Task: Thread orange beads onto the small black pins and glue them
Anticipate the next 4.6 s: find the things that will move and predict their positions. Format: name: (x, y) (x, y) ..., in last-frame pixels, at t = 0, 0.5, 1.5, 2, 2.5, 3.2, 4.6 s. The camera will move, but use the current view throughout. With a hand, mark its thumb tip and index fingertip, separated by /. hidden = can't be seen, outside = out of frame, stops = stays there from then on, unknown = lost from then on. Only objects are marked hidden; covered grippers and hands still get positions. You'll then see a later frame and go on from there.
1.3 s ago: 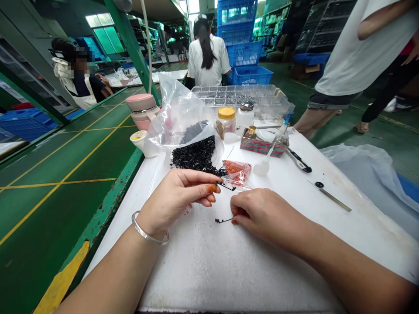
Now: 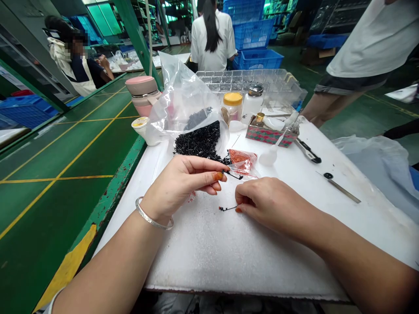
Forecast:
left hand: (224, 176)/(230, 169) (224, 176)/(230, 169) (225, 178)/(231, 171) (225, 179)/(230, 172) (226, 179)/(235, 172) (229, 181)/(238, 175) (225, 178)/(230, 182)
right hand: (242, 205)/(245, 209) (244, 205)/(246, 209) (253, 199)/(250, 205) (253, 204)/(246, 210) (242, 191)/(239, 180) (253, 182)/(252, 179) (247, 174)/(244, 174)

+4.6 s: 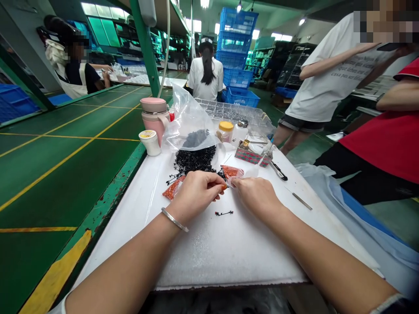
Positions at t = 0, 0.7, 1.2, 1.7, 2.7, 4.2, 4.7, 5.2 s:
small black pin: (226, 186) (227, 187) (227, 187) (229, 185) (233, 188) (236, 193) (231, 188) (232, 189)
left hand: (225, 186)/(228, 190) (224, 188)/(229, 189) (224, 188)/(227, 190) (228, 187)/(231, 188) (232, 190)/(234, 191) (236, 193)/(237, 198) (230, 190)/(231, 193) (230, 190)/(234, 191)

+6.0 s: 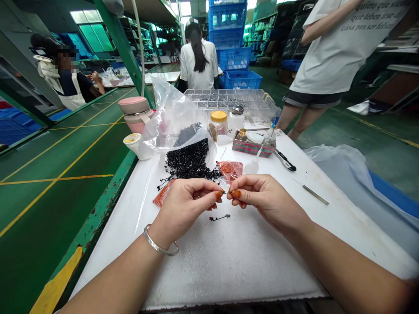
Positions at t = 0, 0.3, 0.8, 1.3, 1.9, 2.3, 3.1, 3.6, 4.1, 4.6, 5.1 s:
small black pin: (224, 193) (223, 194) (189, 168) (218, 192) (224, 207) (224, 206) stops
left hand: (222, 195)/(225, 195) (222, 197)/(225, 199) (187, 171)/(190, 170) (213, 193)/(217, 194) (222, 207)/(222, 212) (222, 206)/(222, 209) (225, 204)/(225, 208) (229, 204)/(229, 208) (231, 207)/(230, 212) stops
right hand: (231, 192)/(229, 194) (231, 193)/(229, 194) (230, 196)/(227, 200) (238, 203)/(233, 209) (241, 208)/(235, 214) (241, 207)/(233, 211) (236, 203)/(231, 206) (233, 203)/(230, 189) (231, 206)/(230, 193) (229, 209)/(228, 207) (229, 206)/(228, 206)

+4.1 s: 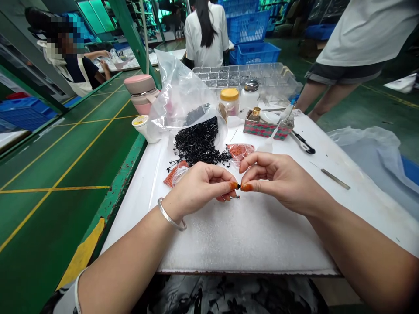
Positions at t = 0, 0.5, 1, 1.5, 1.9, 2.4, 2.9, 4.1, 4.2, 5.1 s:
small black pin: (238, 186) (238, 186) (238, 185) (238, 184) (239, 184) (221, 181) (219, 201) (220, 204) (220, 202) (229, 185)
left hand: (243, 187)/(241, 192) (243, 186)/(239, 191) (243, 185)/(240, 191) (241, 184)/(239, 189) (239, 184)/(239, 188) (222, 182)/(220, 182) (220, 200)/(220, 204) (220, 203)/(220, 205) (221, 201)/(221, 204) (229, 186)/(229, 187)
right hand: (243, 185)/(241, 173) (241, 188)/(239, 186) (241, 185)/(239, 185) (241, 187)/(239, 185) (245, 184)/(240, 184) (255, 187)/(242, 189) (253, 193)/(242, 200) (252, 194)/(242, 199) (252, 193)/(242, 197) (246, 188)/(239, 184)

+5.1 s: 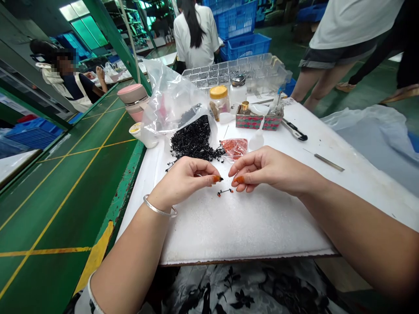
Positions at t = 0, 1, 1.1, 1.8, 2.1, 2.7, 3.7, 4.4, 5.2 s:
left hand: (221, 179)/(222, 180) (222, 176)/(223, 178) (222, 176)/(223, 178) (224, 177)/(225, 179) (224, 177)/(225, 178) (223, 174)/(225, 176) (224, 174)/(226, 176) (229, 177)/(231, 182) (227, 177)/(231, 180)
right hand: (236, 180)/(230, 177) (233, 178)/(233, 175) (233, 178)/(233, 175) (233, 172)/(232, 172) (232, 171)/(232, 172) (233, 170)/(234, 170) (232, 171)/(233, 173) (230, 176)/(232, 179) (241, 179)/(239, 186)

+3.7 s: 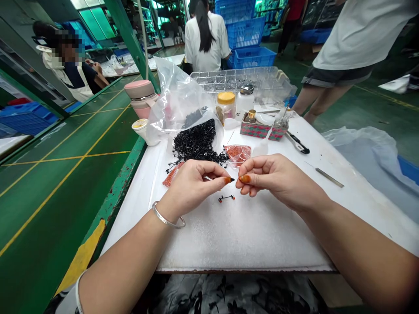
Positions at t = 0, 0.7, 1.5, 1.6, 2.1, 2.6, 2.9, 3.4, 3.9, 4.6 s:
small black pin: (232, 180) (234, 184) (233, 184) (233, 184) (230, 177) (228, 171) stops
white glue bottle with thin nozzle: (261, 149) (261, 149) (261, 149) (261, 149) (261, 149) (278, 135) (301, 135) (301, 145) (293, 152) (291, 151)
left hand: (230, 180)/(230, 183) (235, 184)/(236, 189) (233, 184)/(236, 187) (232, 183)/(235, 187) (232, 177)/(231, 181) (229, 171)/(231, 176) (226, 167)/(229, 172) (225, 169)/(229, 173) stops
right hand: (240, 178)/(239, 180) (237, 183)/(238, 186) (245, 186)/(242, 193) (251, 187)/(247, 194) (266, 161)/(267, 165) (271, 137)/(267, 132) (295, 136)/(296, 127) (297, 150)/(299, 138) (288, 159)/(291, 146) (286, 158)/(287, 147)

